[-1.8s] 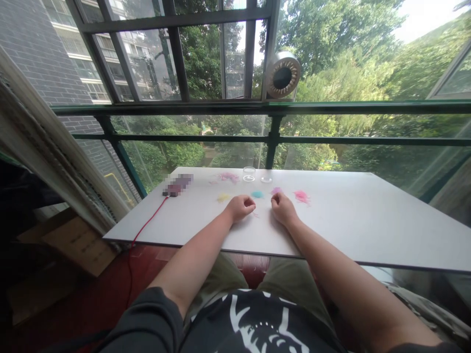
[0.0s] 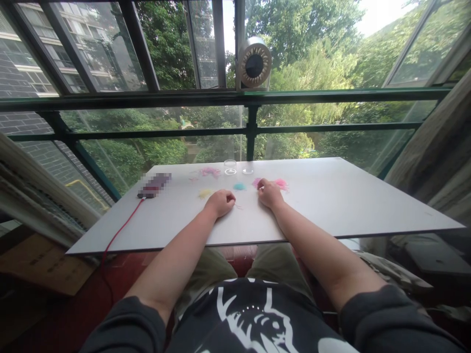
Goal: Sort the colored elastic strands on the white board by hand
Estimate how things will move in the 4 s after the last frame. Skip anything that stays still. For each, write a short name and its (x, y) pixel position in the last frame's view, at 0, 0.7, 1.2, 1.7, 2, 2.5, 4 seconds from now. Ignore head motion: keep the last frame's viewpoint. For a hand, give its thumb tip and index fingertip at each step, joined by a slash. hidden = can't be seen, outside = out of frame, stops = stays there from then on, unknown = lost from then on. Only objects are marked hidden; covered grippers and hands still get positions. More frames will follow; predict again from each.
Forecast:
right hand: (263, 191)/(258, 187) (258, 198)/(254, 199) (249, 205)/(247, 205) (248, 205)/(246, 205) (246, 205)/(244, 205) (246, 205)/(247, 207) (249, 202)/(247, 201)

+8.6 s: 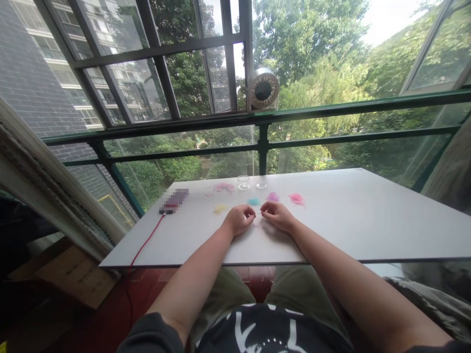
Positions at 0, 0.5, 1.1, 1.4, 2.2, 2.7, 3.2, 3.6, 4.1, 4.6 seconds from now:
right hand: (263, 215)/(261, 212) (262, 216)/(261, 217) (266, 210)/(265, 211) (266, 209)/(266, 210) (262, 217)/(259, 214) (271, 210)/(268, 211) (280, 206)/(278, 205) (285, 204)/(279, 202) (282, 207)/(274, 205) (282, 207)/(276, 199)

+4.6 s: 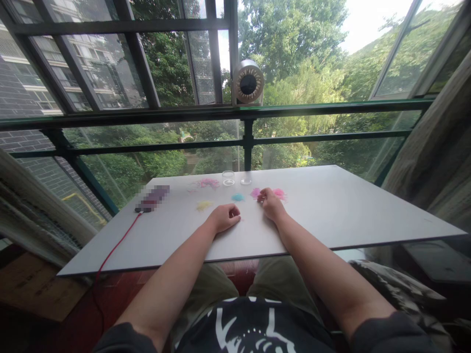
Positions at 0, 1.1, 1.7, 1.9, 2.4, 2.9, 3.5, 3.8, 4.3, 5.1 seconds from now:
right hand: (265, 202)/(259, 195) (263, 197)/(261, 191) (264, 203)/(259, 196) (268, 199)/(264, 194) (242, 219)/(242, 216) (246, 214)/(243, 216) (249, 208)/(247, 210) (244, 213)/(245, 211) stops

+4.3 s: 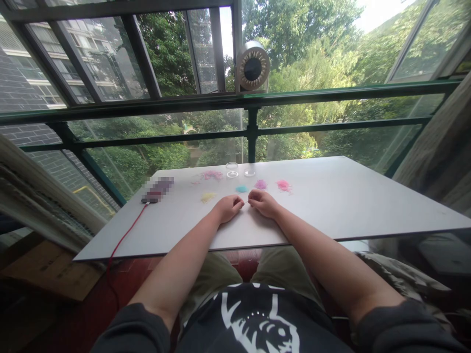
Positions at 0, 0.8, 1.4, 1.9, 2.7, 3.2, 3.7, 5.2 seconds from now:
left hand: (244, 204)/(243, 207) (245, 207)/(244, 205) (244, 208)/(243, 208) (244, 207)/(242, 208) (244, 209)/(243, 208) (244, 206)/(244, 205) (243, 205)/(243, 207) (229, 184)/(227, 183)
right hand: (250, 202)/(250, 202) (249, 204)/(250, 205) (250, 202)/(251, 203) (248, 204)/(250, 208) (250, 202)/(251, 203) (249, 203)/(249, 206) (282, 202)/(280, 203) (263, 193)/(263, 197)

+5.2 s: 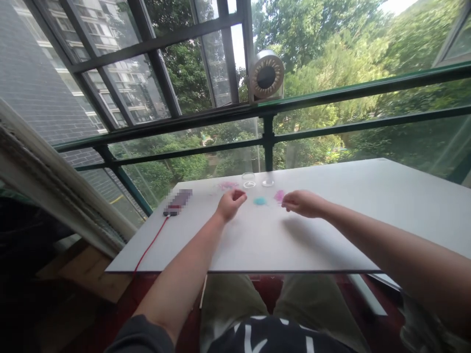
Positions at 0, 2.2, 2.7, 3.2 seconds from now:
left hand: (245, 197)/(244, 195) (228, 177)/(228, 173) (239, 194)/(233, 178) (237, 188)/(236, 188)

